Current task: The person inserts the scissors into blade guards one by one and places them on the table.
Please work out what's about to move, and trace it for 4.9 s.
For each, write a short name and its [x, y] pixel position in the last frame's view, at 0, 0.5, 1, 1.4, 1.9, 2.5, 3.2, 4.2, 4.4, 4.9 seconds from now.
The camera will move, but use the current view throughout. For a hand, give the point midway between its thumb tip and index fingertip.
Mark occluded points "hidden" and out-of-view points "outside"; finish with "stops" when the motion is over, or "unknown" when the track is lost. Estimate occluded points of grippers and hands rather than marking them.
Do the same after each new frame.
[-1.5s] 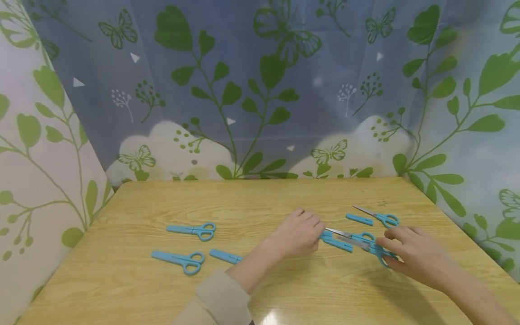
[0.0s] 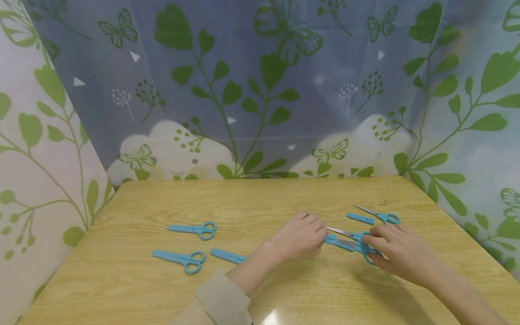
blue-handled scissors: [359, 247] [356, 247] [352, 247] [352, 247] [351, 248] [351, 247] [347, 245] [342, 246] stops
right hand: [360, 245] [356, 244] [353, 244] [353, 244] [351, 245] [352, 244] [349, 242] [342, 242] stops

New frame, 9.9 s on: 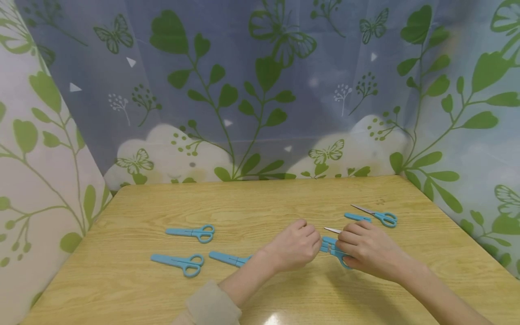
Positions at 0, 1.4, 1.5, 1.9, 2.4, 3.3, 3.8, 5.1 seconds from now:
blue-handled scissors: [336, 252] [347, 258] [349, 258] [355, 263] [356, 277] stops
blue blade guard: [323, 248] [335, 253] [336, 254] [342, 260] [342, 273] [333, 271] stops
blue-handled scissors: [336, 231] [336, 231] [336, 231] [336, 231] [336, 231] [336, 231] [347, 235] [350, 238]
blue blade guard: [329, 240] [329, 240] [329, 240] [329, 240] [329, 240] [329, 240] [329, 240] [336, 248]
left hand: [313, 237] [325, 246] [326, 248] [326, 254] [326, 267] [326, 247] [329, 242] [328, 247]
right hand: [337, 245] [343, 253] [345, 253] [353, 260] [354, 272] [352, 247] [356, 232] [360, 242]

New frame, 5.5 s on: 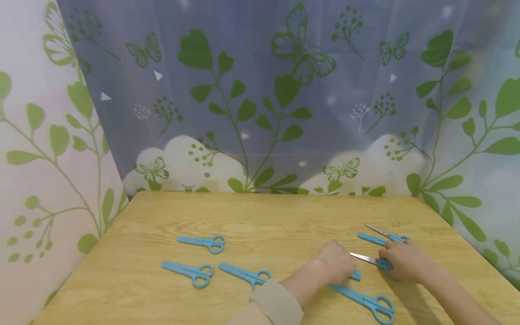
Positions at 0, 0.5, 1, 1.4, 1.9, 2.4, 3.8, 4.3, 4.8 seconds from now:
blue-handled scissors: [379, 263] [376, 259] [364, 246] [353, 237] [341, 243] [340, 242] [328, 247] stops
blue blade guard: [355, 275] [349, 266] [337, 246] [314, 231] [294, 231] [292, 232] [296, 238] [300, 241] [302, 243]
left hand: [339, 269] [329, 260] [321, 240] [299, 226] [279, 227] [278, 226] [281, 232] [285, 235] [287, 236]
right hand: [380, 262] [373, 256] [363, 244] [353, 236] [342, 240] [339, 239] [331, 241] [328, 242] [326, 242]

